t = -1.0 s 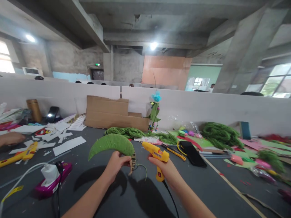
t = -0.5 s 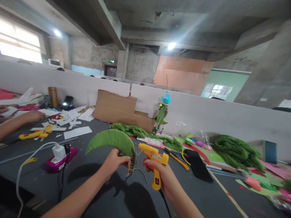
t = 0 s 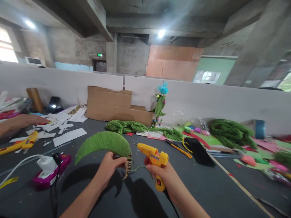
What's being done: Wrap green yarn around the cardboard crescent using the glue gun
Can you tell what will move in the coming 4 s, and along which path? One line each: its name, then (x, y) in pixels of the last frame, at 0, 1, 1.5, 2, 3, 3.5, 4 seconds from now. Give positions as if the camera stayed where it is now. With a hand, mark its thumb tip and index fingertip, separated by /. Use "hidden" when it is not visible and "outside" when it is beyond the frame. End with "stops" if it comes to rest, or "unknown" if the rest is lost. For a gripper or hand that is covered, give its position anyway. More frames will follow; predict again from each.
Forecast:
cardboard crescent wrapped in green yarn: (107, 141) (142, 166) (124, 148) (123, 142) (116, 152) (127, 160) (122, 157)
yellow hot glue gun: (155, 157) (144, 147) (139, 142) stops
long translucent glue stick: hidden hidden hidden (236, 157) (185, 145) (239, 204) (224, 209)
left hand: (128, 157)/(128, 154) (157, 194)/(155, 184) (141, 171)/(137, 158) (138, 161)/(135, 154) (137, 174)/(137, 168) (146, 177)/(145, 173) (148, 181)/(147, 177)

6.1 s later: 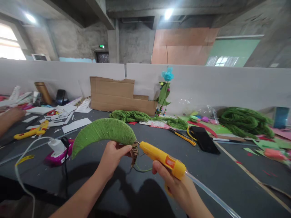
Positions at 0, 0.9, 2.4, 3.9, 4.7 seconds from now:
cardboard crescent wrapped in green yarn: (107, 130) (107, 129) (119, 131) (130, 138) (130, 144)
yellow hot glue gun: hidden (164, 156) (160, 152) (159, 149) (159, 149)
long translucent glue stick: hidden (216, 190) (227, 182) (215, 175) (215, 175)
left hand: (133, 145)/(134, 143) (132, 146)/(132, 145) (143, 152)/(145, 150) (142, 171)/(147, 165) (144, 153)/(143, 150)

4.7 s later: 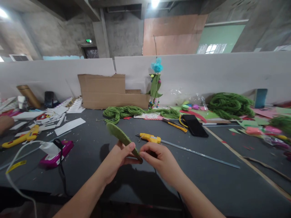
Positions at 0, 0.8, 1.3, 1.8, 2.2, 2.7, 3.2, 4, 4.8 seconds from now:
cardboard crescent wrapped in green yarn: (122, 137) (126, 133) (121, 132) (122, 130) (121, 129) (124, 130) (112, 122) (112, 122) (108, 119)
yellow hot glue gun: (151, 139) (151, 139) (151, 139) (151, 139) (151, 139) (151, 139) (151, 141) (155, 130) (155, 140)
long translucent glue stick: (199, 154) (199, 154) (199, 154) (199, 154) (199, 154) (199, 154) (203, 156) (193, 131) (203, 156)
left hand: (135, 143)/(135, 141) (130, 150)/(137, 137) (135, 151)/(137, 138) (134, 159)/(136, 140) (134, 159)/(136, 142) (135, 157)/(136, 144) (124, 144)/(124, 134) (124, 146)/(124, 136) (121, 141)/(121, 133)
right hand: (141, 152)/(141, 157) (140, 155)/(141, 159) (141, 153)/(141, 158) (142, 152)/(143, 156) (142, 152)/(144, 157) (141, 152)/(141, 155) (156, 140)/(160, 147) (154, 142)/(155, 137) (146, 150)/(144, 144)

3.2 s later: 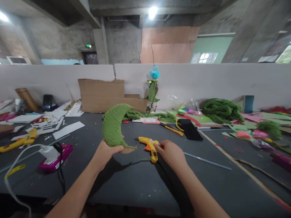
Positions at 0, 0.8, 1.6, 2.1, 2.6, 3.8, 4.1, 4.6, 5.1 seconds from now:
cardboard crescent wrapped in green yarn: (112, 126) (112, 126) (109, 123) (110, 122) (111, 123) (111, 123) (109, 126) (114, 127) (121, 130)
yellow hot glue gun: (150, 144) (153, 134) (153, 143) (147, 147) (145, 148) (152, 140) (153, 139) (146, 142) (146, 142)
long translucent glue stick: (196, 157) (187, 134) (195, 156) (205, 167) (203, 165) (207, 154) (207, 152) (193, 158) (193, 158)
left hand: (124, 147)/(123, 137) (124, 149)/(124, 140) (121, 144)/(120, 136) (120, 144)/(121, 137) (120, 145)/(121, 137) (121, 145)/(121, 137) (120, 146)/(120, 137) (124, 150)/(124, 141) (128, 154)/(130, 146)
right hand: (154, 143)/(158, 150) (152, 146)/(153, 141) (145, 152)/(143, 147) (142, 151)/(142, 159) (140, 152)/(144, 162) unknown

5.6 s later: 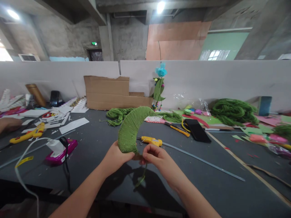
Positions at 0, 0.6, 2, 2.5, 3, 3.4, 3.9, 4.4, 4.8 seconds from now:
cardboard crescent wrapped in green yarn: (129, 129) (128, 130) (129, 132) (126, 131) (131, 128) (115, 145) (110, 139) (107, 142) (108, 141)
left hand: (132, 154)/(135, 148) (134, 155)/(136, 147) (136, 161)/(138, 148) (135, 159)/(137, 147) (139, 155)/(134, 136) (139, 156)/(137, 141) (135, 153)/(145, 159) (133, 143)/(140, 156) (134, 143)/(140, 149)
right hand: (143, 154)/(146, 156) (144, 154)/(143, 156) (143, 156)/(143, 159) (140, 154)/(141, 157) (143, 153)/(141, 154) (144, 154)/(141, 157) (144, 154)/(143, 156) (141, 161)/(139, 165) (139, 162)/(136, 164)

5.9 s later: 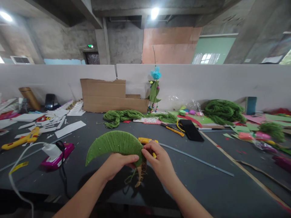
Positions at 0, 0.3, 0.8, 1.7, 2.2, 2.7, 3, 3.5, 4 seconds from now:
cardboard crescent wrapped in green yarn: (117, 142) (117, 139) (114, 138) (101, 134) (99, 133) (97, 133) (97, 134) (98, 133) (101, 134)
yellow hot glue gun: (148, 142) (148, 142) (150, 146) (138, 144) (134, 156) (128, 158) (126, 158) (130, 155) (139, 147)
long translucent glue stick: (195, 158) (195, 158) (196, 158) (200, 161) (196, 177) (191, 176) (191, 176) (190, 177) (176, 138)
left hand: (138, 157)/(140, 155) (130, 155)/(138, 150) (131, 151)/(134, 151) (123, 143)/(126, 142) (120, 142)/(123, 141) (120, 141)/(121, 143) (120, 141)/(121, 143) (121, 142)/(122, 143) (122, 145)/(124, 144)
right hand: (143, 149)/(144, 153) (155, 139)/(152, 143) (152, 150)/(154, 150) (152, 154)/(150, 150) (145, 165)/(146, 162) (141, 168)/(144, 169) (140, 166)/(142, 165) (145, 158)/(150, 161) (147, 151)/(150, 154)

